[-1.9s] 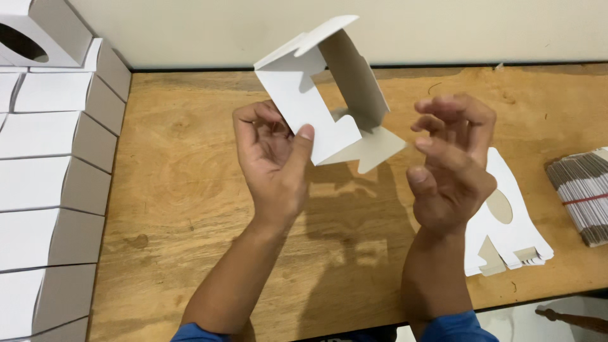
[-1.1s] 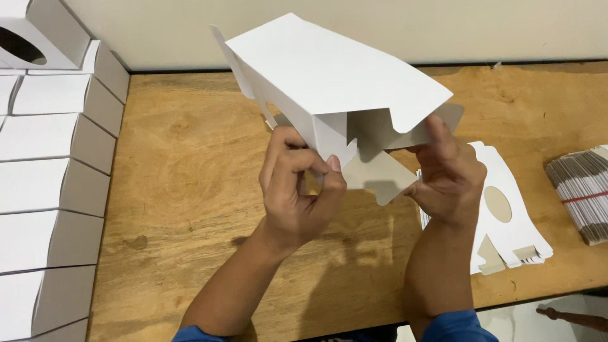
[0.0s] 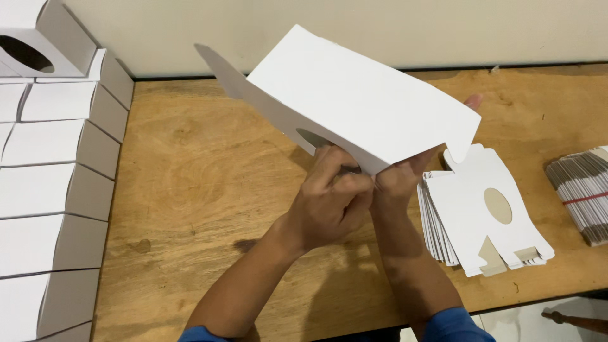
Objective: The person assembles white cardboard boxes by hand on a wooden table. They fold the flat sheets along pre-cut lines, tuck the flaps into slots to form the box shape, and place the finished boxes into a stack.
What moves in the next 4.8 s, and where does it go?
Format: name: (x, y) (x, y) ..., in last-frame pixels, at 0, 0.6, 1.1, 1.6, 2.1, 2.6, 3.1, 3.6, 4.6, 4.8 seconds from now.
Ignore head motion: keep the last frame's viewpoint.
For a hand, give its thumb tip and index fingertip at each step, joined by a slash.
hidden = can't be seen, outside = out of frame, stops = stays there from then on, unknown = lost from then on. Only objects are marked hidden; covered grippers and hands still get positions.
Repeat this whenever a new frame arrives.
white cardboard box with oval window: (351, 106) (350, 106) (360, 109) (361, 104) (360, 101) (370, 98) (415, 112) (408, 164) (394, 171) (390, 127)
left hand: (370, 175)/(366, 189) (328, 142)/(306, 143) (365, 173)/(331, 149) (365, 162)/(373, 147) (361, 162)/(366, 153) (382, 175)/(385, 159) (362, 178)/(366, 147) (372, 215)/(375, 160) (353, 217)/(349, 163) (365, 185)/(341, 133)
right hand: (374, 147)/(426, 111) (371, 163)/(428, 124) (390, 148)/(389, 134) (391, 146)/(392, 129) (395, 134)/(394, 138) (408, 134)/(419, 106) (462, 124)/(461, 97) (464, 147)/(447, 124) (441, 140)/(421, 115) (499, 135)/(481, 142)

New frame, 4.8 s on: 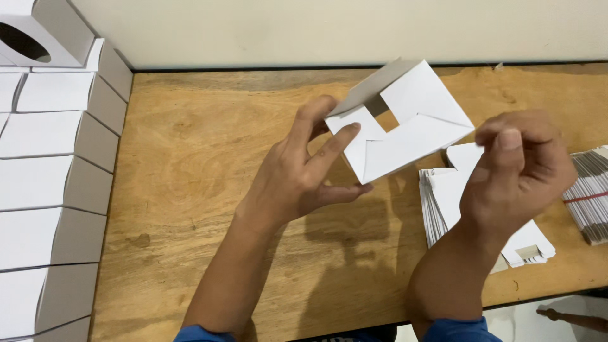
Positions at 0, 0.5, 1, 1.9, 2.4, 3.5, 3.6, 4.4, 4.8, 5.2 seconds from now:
white cardboard box with oval window: (399, 122) (399, 111) (389, 112) (394, 111) (387, 116) (369, 108) (363, 114) (348, 191) (344, 186) (345, 186)
left hand: (371, 181)/(349, 127) (378, 157)/(367, 130) (378, 167)/(357, 136) (359, 147)/(364, 134) (343, 139)/(347, 136) (367, 177)/(334, 103) (356, 172)/(337, 106) (331, 230)/(350, 164) (337, 226)/(356, 165) (341, 223)/(356, 166)
right hand: (513, 131)/(492, 138) (409, 147)/(468, 117) (408, 134)/(468, 111) (422, 132)/(425, 129) (377, 167)/(387, 161) (368, 189)/(378, 125) (372, 209)/(389, 129) (455, 182)/(389, 179) (379, 174)/(387, 165) (375, 191)/(392, 143)

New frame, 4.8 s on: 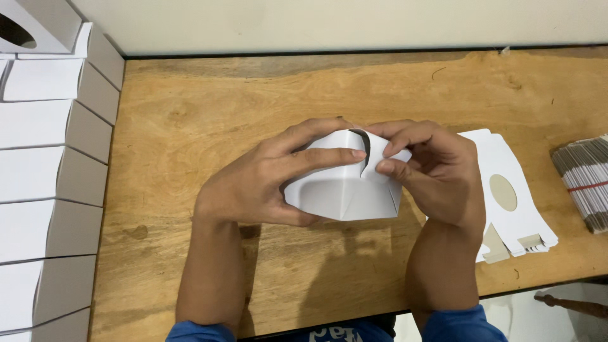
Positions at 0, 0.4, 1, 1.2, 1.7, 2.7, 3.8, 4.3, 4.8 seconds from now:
white cardboard box with oval window: (344, 176) (346, 176) (351, 134) (330, 155) (312, 182) (315, 177) (328, 170) (326, 167) (326, 174)
left hand: (336, 217)/(356, 154) (341, 214)/(357, 155) (318, 155)/(333, 98) (297, 177)/(313, 136) (317, 216)/(310, 193) (303, 210)/(313, 203) (334, 229)/(339, 219) (326, 211)/(321, 197) (335, 223)/(328, 224)
right hand: (381, 164)/(389, 154) (376, 181)/(395, 130) (386, 131)/(372, 107) (354, 164)/(346, 143) (321, 212)/(320, 198) (349, 205)/(332, 201) (339, 205)/(336, 198) (338, 199)/(333, 189) (346, 206)/(341, 205)

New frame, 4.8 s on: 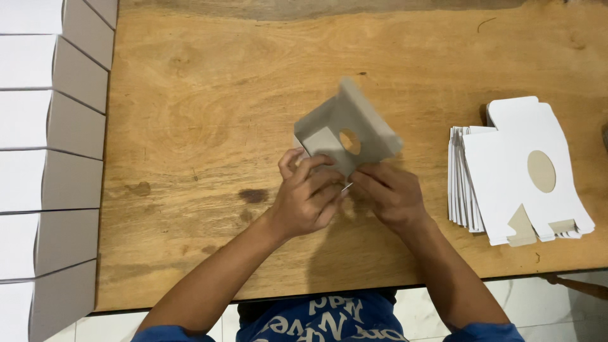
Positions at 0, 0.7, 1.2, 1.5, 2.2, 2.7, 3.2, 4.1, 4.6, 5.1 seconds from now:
white cardboard box with oval window: (342, 138) (366, 162) (365, 171) (369, 165) (376, 159) (362, 151) (358, 146) (355, 158) (358, 169) (358, 167)
left hand: (349, 193)/(340, 193) (343, 209)/(344, 181) (350, 207)/(359, 205) (348, 195)/(359, 192) (342, 177)/(337, 171) (339, 180)/(334, 181) (346, 186)/(341, 184) (357, 205)/(344, 157) (345, 217)/(340, 175) (333, 199)/(331, 160)
right hand: (362, 175)/(356, 174) (383, 185)/(379, 150) (381, 177)/(372, 133) (404, 170)/(381, 156) (349, 187)/(356, 178) (364, 178)/(370, 181) (349, 190)/(350, 162) (347, 204)/(349, 180) (387, 173)/(391, 161) (390, 165)/(397, 151)

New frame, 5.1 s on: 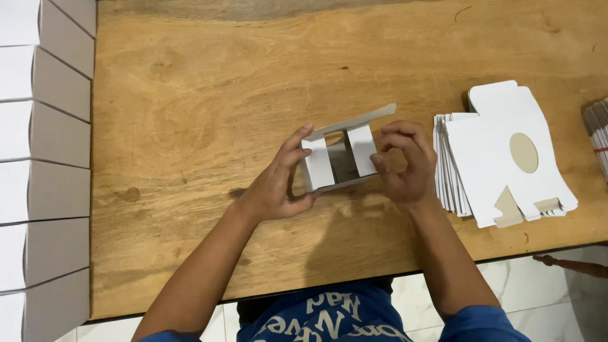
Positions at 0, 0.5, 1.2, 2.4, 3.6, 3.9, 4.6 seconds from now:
white cardboard box with oval window: (342, 159) (344, 165) (344, 165) (345, 163) (349, 166) (350, 169) (349, 163)
left hand: (321, 192)/(315, 153) (323, 196)/(310, 154) (328, 209)/(330, 166) (336, 197)/(323, 147) (338, 200)/(328, 148) (337, 202)/(333, 154) (337, 194)/(344, 177)
right hand: (374, 155)/(380, 141) (380, 204)/(372, 152) (349, 196)/(350, 171) (347, 190)/(347, 180) (350, 189)/(354, 190) (346, 195)/(354, 197) (352, 187)/(337, 188)

